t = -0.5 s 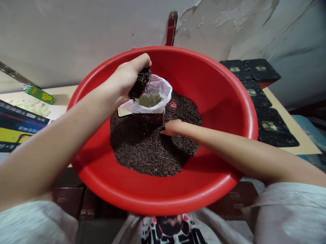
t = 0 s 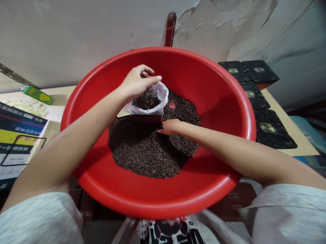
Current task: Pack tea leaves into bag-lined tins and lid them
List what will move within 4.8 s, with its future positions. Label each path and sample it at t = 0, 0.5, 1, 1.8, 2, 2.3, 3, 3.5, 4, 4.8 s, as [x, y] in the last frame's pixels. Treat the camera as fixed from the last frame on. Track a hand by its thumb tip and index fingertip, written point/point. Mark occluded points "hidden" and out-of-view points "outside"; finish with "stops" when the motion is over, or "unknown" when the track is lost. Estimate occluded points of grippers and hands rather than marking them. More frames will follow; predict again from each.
translucent plastic liner bag: [152, 99] [152, 99] [149, 97] [146, 94] [145, 93] [145, 93] [146, 88] [153, 92] [155, 93] [146, 92]
handful of dark tea leaves: [147, 99] hidden hidden hidden hidden hidden [147, 117] [152, 90] hidden hidden
left hand: [160, 79]/[155, 77] [160, 106]/[154, 103] [148, 88]/[146, 82] [162, 151]/[158, 137] [168, 145]/[155, 128] [164, 147]/[156, 134] [159, 107]/[156, 109] [158, 97]/[155, 87] [158, 93]/[160, 90] [171, 153]/[159, 140]

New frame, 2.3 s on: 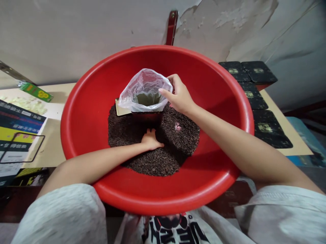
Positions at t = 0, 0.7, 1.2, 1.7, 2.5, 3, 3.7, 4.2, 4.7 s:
translucent plastic liner bag: [146, 91] [147, 87] [154, 90] [156, 92] [147, 91] [147, 91] [153, 95] [155, 93] [156, 92]
handful of dark tea leaves: hidden [149, 116] [153, 88] hidden hidden [158, 132] [149, 71] [151, 81] hidden
left hand: [164, 146]/[155, 132] [160, 106]/[158, 108] [159, 96]/[156, 86] [159, 91]/[161, 89] [170, 152]/[158, 139] [167, 137]/[161, 138] [159, 79]/[152, 76] [161, 91]/[157, 78] [158, 87]/[161, 87]
right hand: [155, 87]/[162, 84] [165, 83]/[167, 82] [169, 79]/[168, 81] [165, 79]/[170, 84] [166, 86]/[174, 90] [167, 86]/[175, 90] [167, 85]/[172, 89] [168, 82]/[172, 87] [168, 81]/[173, 87]

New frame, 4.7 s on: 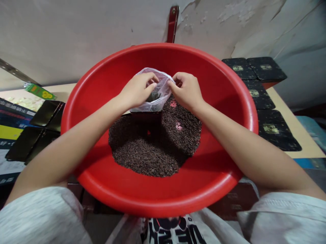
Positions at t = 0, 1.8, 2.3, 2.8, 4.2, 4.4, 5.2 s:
translucent plastic liner bag: [154, 92] [152, 96] [152, 93] [146, 91] stops
right hand: [166, 80]/[171, 87] [168, 85]/[175, 90] [168, 83]/[172, 89] [168, 85]/[174, 91] stops

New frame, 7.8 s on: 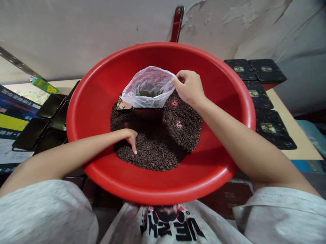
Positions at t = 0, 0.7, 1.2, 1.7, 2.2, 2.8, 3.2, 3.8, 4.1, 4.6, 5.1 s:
translucent plastic liner bag: [148, 88] [148, 86] [157, 91] [148, 88] [148, 88] [148, 88] [158, 93] [154, 90] [148, 88] stops
handful of dark tea leaves: hidden [151, 112] [153, 82] hidden hidden [158, 128] [150, 80] hidden hidden hidden hidden
left hand: [137, 154]/[139, 147] [160, 122]/[159, 115] [155, 91]/[156, 76] [164, 128]/[165, 125] [173, 148]/[161, 127] [165, 133]/[165, 132] [159, 71]/[160, 78] [157, 73]/[156, 77] [159, 138]/[157, 132] [143, 130]/[129, 120] [153, 157]/[149, 150]

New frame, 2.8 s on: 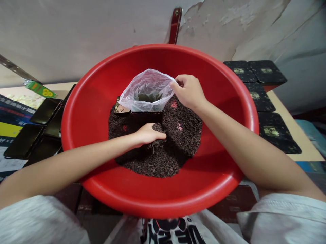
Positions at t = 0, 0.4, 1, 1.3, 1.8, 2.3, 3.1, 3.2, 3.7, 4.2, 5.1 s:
translucent plastic liner bag: [147, 91] [157, 96] [153, 93] [147, 91] [147, 92] [146, 92] [153, 94] [152, 95] [153, 92] [147, 91] [145, 92]
handful of dark tea leaves: [158, 132] [148, 84] hidden hidden hidden hidden [146, 73] [148, 67] hidden hidden [165, 134]
left hand: [165, 138]/[165, 137] [157, 74]/[159, 81] [155, 77]/[154, 80] [158, 143]/[157, 137] [143, 133]/[127, 124] [153, 162]/[148, 154] [163, 70]/[154, 75] [161, 75]/[153, 72] [158, 81]/[156, 86] [163, 147]/[164, 136] [172, 144]/[168, 139]

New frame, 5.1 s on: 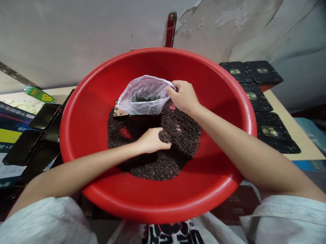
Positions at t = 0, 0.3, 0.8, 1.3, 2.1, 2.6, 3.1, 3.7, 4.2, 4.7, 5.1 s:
translucent plastic liner bag: [144, 96] [153, 85] [153, 97] [145, 87] [146, 96] [146, 96] [152, 99] [146, 87] [145, 95] stops
handful of dark tea leaves: [165, 137] [147, 99] [145, 79] hidden hidden [162, 139] [144, 75] hidden hidden hidden [153, 139]
left hand: [171, 146]/[167, 141] [165, 90]/[161, 97] [157, 78]/[151, 79] [165, 113]/[171, 102] [176, 151]/[165, 137] [168, 151]/[165, 144] [155, 84]/[148, 79] [164, 117]/[163, 115] [141, 141]/[125, 126] unknown
right hand: [168, 89]/[175, 95] [168, 91]/[172, 96] [169, 83]/[172, 91] [169, 83]/[172, 91] [171, 88]/[175, 94] [173, 86]/[174, 92] [166, 84]/[170, 93] [168, 85]/[170, 92] [165, 84]/[170, 93] [168, 86]/[171, 93] [166, 92]/[168, 94]

